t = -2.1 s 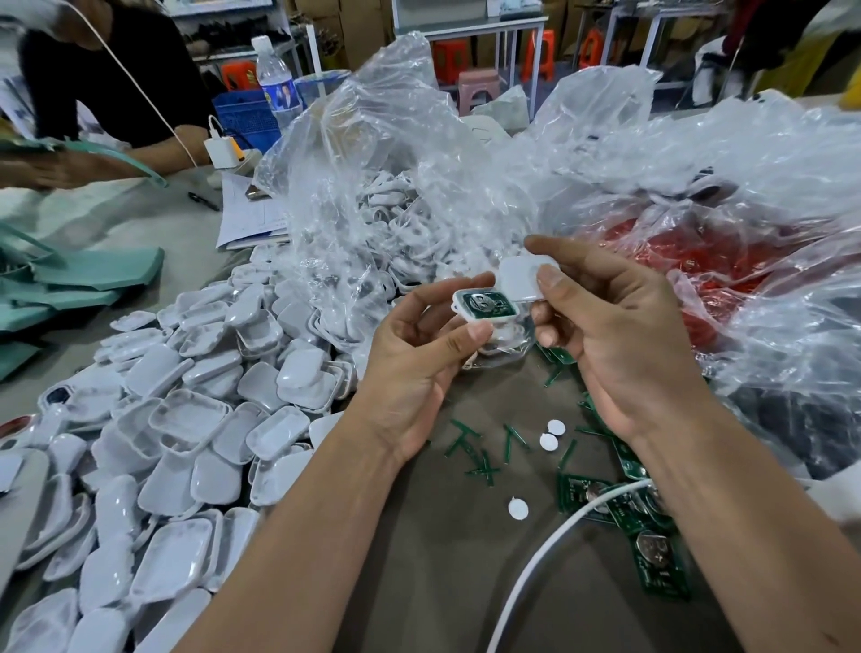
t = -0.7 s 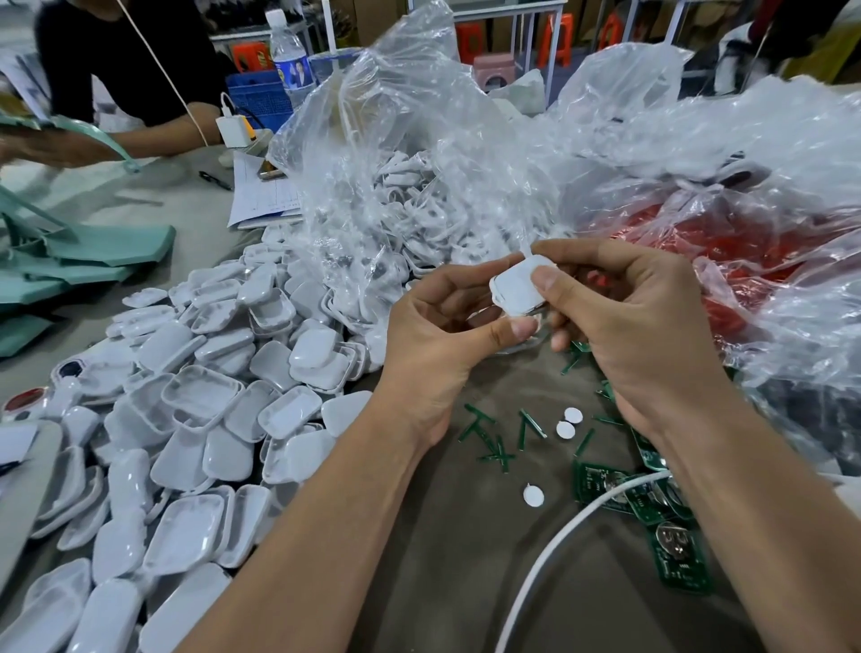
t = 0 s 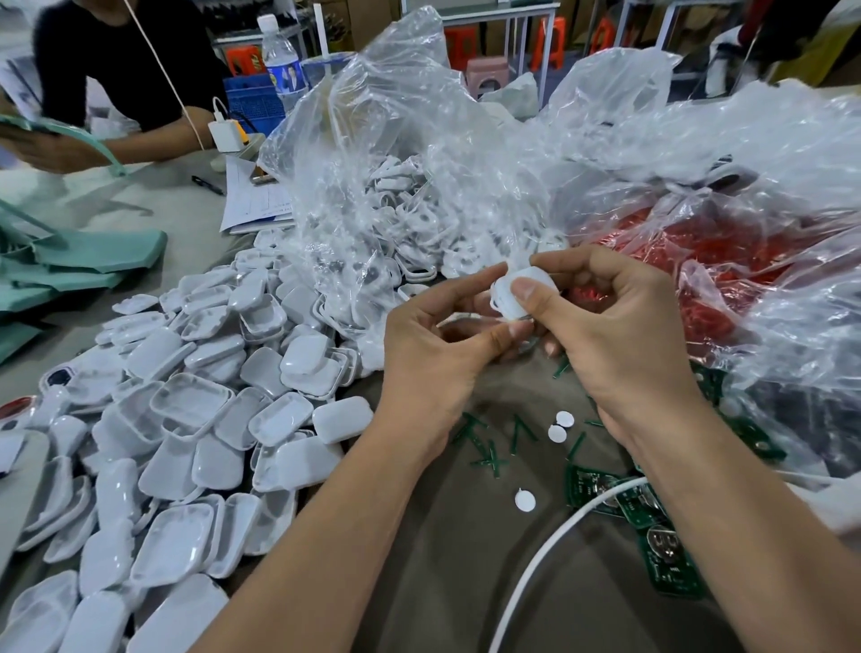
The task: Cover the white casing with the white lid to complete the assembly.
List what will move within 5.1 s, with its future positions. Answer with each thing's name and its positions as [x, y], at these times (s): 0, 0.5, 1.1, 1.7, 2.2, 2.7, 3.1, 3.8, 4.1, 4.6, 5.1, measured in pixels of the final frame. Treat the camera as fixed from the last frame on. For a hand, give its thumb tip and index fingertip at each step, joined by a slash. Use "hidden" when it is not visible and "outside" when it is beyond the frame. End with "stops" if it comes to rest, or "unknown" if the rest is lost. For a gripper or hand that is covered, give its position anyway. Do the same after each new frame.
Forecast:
white casing with green circuit board: [503, 302] [519, 299] [519, 302] [522, 308] [519, 314] [516, 314] [515, 314] [499, 304] [503, 315] [490, 321] [494, 317]
white lid: [525, 291] [525, 285] [527, 289] [528, 296] [522, 303] [517, 305] [516, 305] [499, 293] [503, 306] [490, 313] hidden
left hand: [527, 333]/[508, 275] [510, 306]/[502, 290] [514, 314]/[502, 291] [514, 324]/[507, 301] [511, 325]/[507, 302] [502, 309]/[502, 308] [496, 306]/[495, 309] [485, 305]/[492, 294] [490, 310]/[488, 296] [471, 303]/[479, 317] [472, 283]/[481, 311]
right hand: [518, 282]/[533, 266] [516, 282]/[533, 258] [517, 284]/[535, 252] [510, 294]/[536, 270] [524, 280]/[539, 276] [514, 289]/[526, 276] [506, 292]/[522, 284] [515, 295]/[516, 274] [516, 305]/[515, 276] [499, 315]/[497, 300] [509, 306]/[488, 327]

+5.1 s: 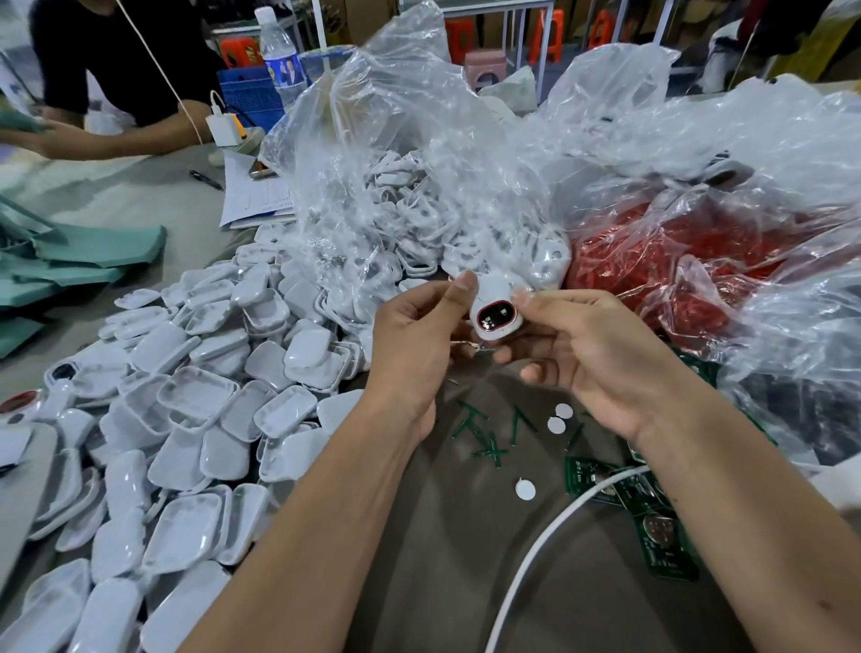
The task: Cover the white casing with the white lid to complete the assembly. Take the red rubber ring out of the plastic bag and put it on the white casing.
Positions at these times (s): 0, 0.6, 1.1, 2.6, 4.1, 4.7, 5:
white casing with green circuit board: [495, 311] [494, 319] [593, 124] hidden hidden hidden hidden
left hand: [474, 277]/[483, 305] [473, 287]/[480, 320] [555, 96]/[580, 132] [531, 164]/[524, 178] [611, 219]/[585, 219] [745, 221]/[770, 218] [723, 273]/[750, 269]
right hand: [510, 300]/[489, 321] [509, 297]/[492, 311] [612, 83]/[594, 86] [553, 221]/[560, 224] [799, 293]/[835, 314] outside/[850, 395] outside/[843, 377]

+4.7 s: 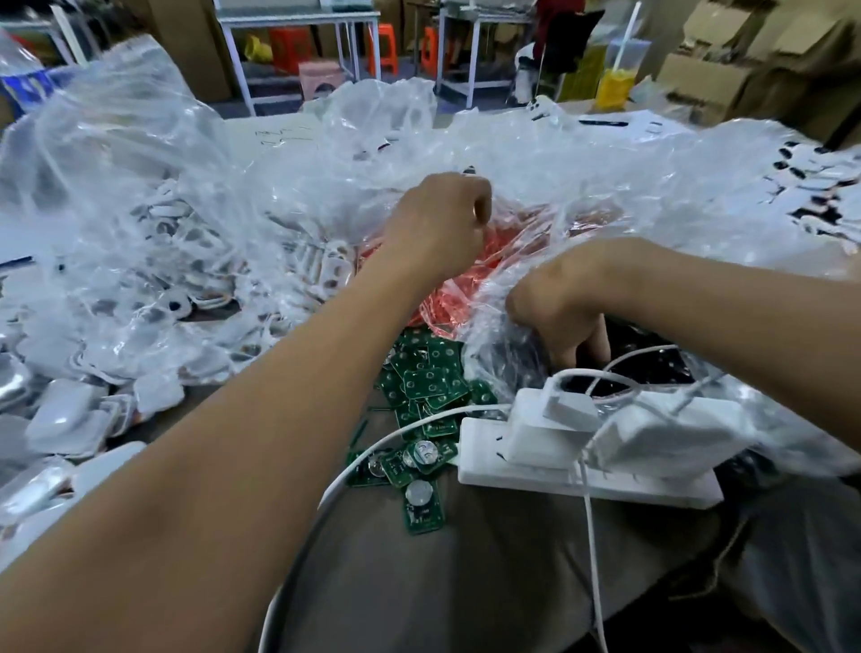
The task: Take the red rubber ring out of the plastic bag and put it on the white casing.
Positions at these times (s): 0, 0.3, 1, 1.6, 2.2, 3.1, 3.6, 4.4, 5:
white casing with two holes: hidden hidden hidden hidden hidden [244, 313] [242, 321] [235, 331] [232, 327]
red rubber ring: hidden hidden hidden hidden hidden [301, 396] [301, 396] [287, 317] [283, 310]
left hand: [468, 226]/[484, 222] [469, 268]/[486, 263] [449, 216]/[456, 210] [448, 256]/[453, 244] [310, 251]/[336, 263] [264, 320]/[261, 301] [246, 318]/[265, 315] [245, 303]/[263, 308] [268, 320]/[266, 317]
right hand: [567, 370]/[552, 349] [582, 355]/[556, 335] [500, 228]/[487, 231] [505, 265]/[498, 257] [380, 293]/[393, 301] [354, 347]/[355, 341] [335, 367]/[336, 354] [281, 321]/[283, 308] [283, 315]/[282, 313]

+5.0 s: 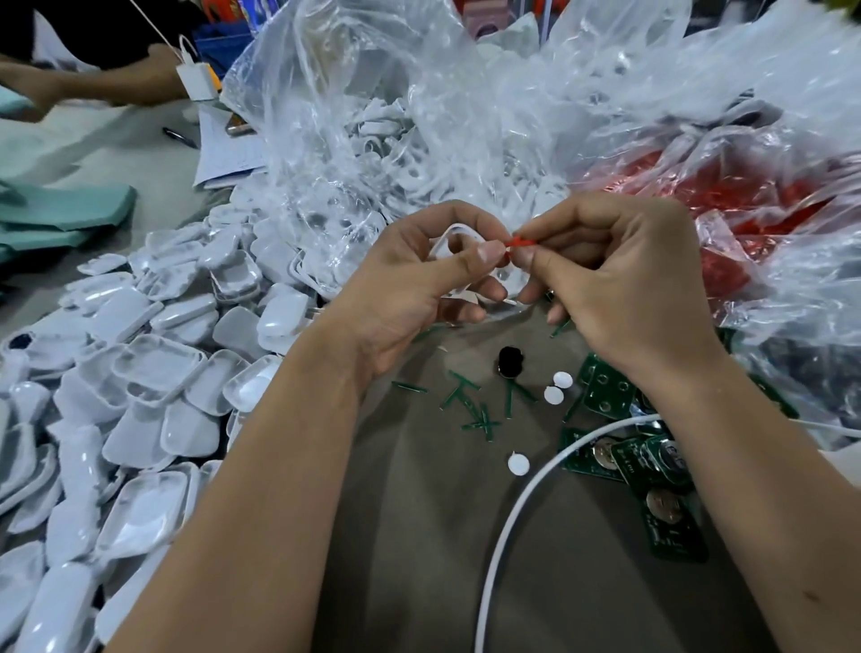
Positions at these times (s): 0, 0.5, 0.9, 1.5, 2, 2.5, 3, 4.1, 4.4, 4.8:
white casing with two holes: [460, 256] [465, 248] [470, 245] [474, 248] [489, 270] [519, 255] [521, 257] [522, 287] [524, 283] [519, 289]
red rubber ring: [519, 244] [516, 232] [524, 227] [561, 211] [559, 235] [540, 247] [535, 249] [530, 270] [523, 260] [522, 271]
left hand: [502, 253]/[500, 249] [503, 248]/[499, 240] [519, 258]/[503, 245] [475, 207]/[507, 221] [526, 279]/[517, 265] [522, 267]/[530, 247] [535, 268]/[517, 249] [519, 259]/[527, 259] [535, 268]/[531, 263] [518, 265]/[523, 264]
right hand: [517, 250]/[521, 247] [516, 245]/[531, 247] [528, 238]/[530, 240] [579, 207]/[571, 218] [565, 219]/[563, 214] [549, 237]/[554, 229] [546, 237]/[545, 232] [539, 257]/[530, 249] [542, 255]/[531, 246] [538, 264]/[524, 254]

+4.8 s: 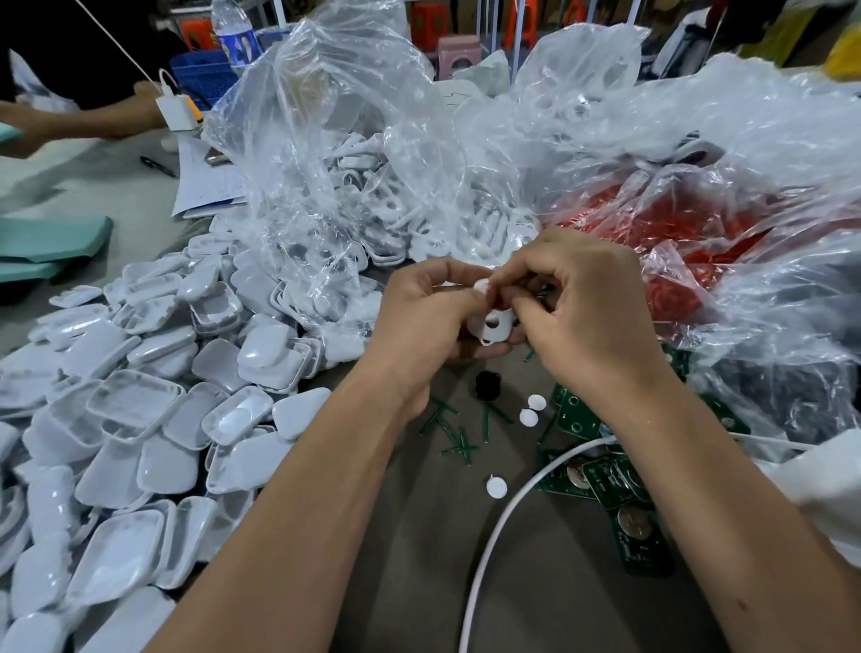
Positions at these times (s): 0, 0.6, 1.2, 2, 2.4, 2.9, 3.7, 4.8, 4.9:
white casing with two holes: [492, 316] [497, 295] [479, 288] [498, 302] [497, 302] [497, 305] [490, 301] [471, 321] [472, 322]
red rubber ring: [495, 299] [500, 276] [485, 264] [502, 282] [501, 280] [500, 284] [497, 281] [482, 308] [484, 310]
left hand: [491, 294]/[496, 293] [496, 282]/[495, 264] [474, 256]/[476, 265] [487, 276]/[492, 277] [484, 280]/[486, 285] [482, 283]/[480, 293] [497, 297]/[505, 297] [478, 315]/[483, 313] [480, 319]/[485, 314]
right hand: [510, 292]/[496, 283] [513, 269]/[512, 260] [490, 282]/[491, 274] [509, 263]/[506, 261] [513, 265]/[506, 259] [513, 271]/[498, 268] [512, 276]/[506, 267] [485, 324]/[493, 304] [485, 329]/[496, 295]

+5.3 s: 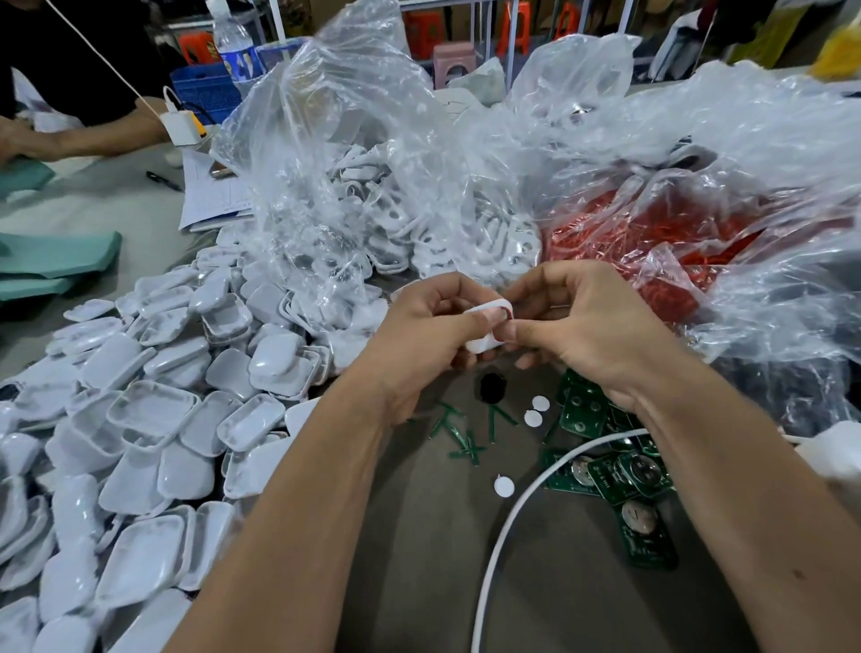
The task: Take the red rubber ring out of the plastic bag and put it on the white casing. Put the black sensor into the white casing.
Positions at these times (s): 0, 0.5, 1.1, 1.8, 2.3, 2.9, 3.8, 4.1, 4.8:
white casing with two holes: [487, 326] [440, 294] [431, 295] [474, 287] [479, 303] [494, 310] [485, 285] [474, 288] [453, 305]
red rubber ring: [503, 314] [452, 298] [432, 285] [470, 284] [495, 312] [505, 314] hidden hidden hidden
black sensor: [492, 388] [494, 382] [489, 290] [504, 286] [496, 310] [506, 312] hidden hidden [461, 315]
left hand: [497, 317]/[494, 318] [452, 272]/[448, 285] [423, 264]/[431, 280] [463, 279]/[487, 268] [485, 298]/[476, 291] [482, 293]/[492, 292] [488, 279]/[500, 280] [480, 293]/[494, 293] [453, 322]/[448, 295]
right hand: [495, 337]/[504, 309] [478, 403]/[493, 375] [493, 304]/[486, 286] [515, 288]/[502, 267] [501, 291]/[494, 280] [496, 315]/[510, 288] [486, 302]/[489, 268] [504, 278]/[484, 264] [523, 414]/[535, 399]

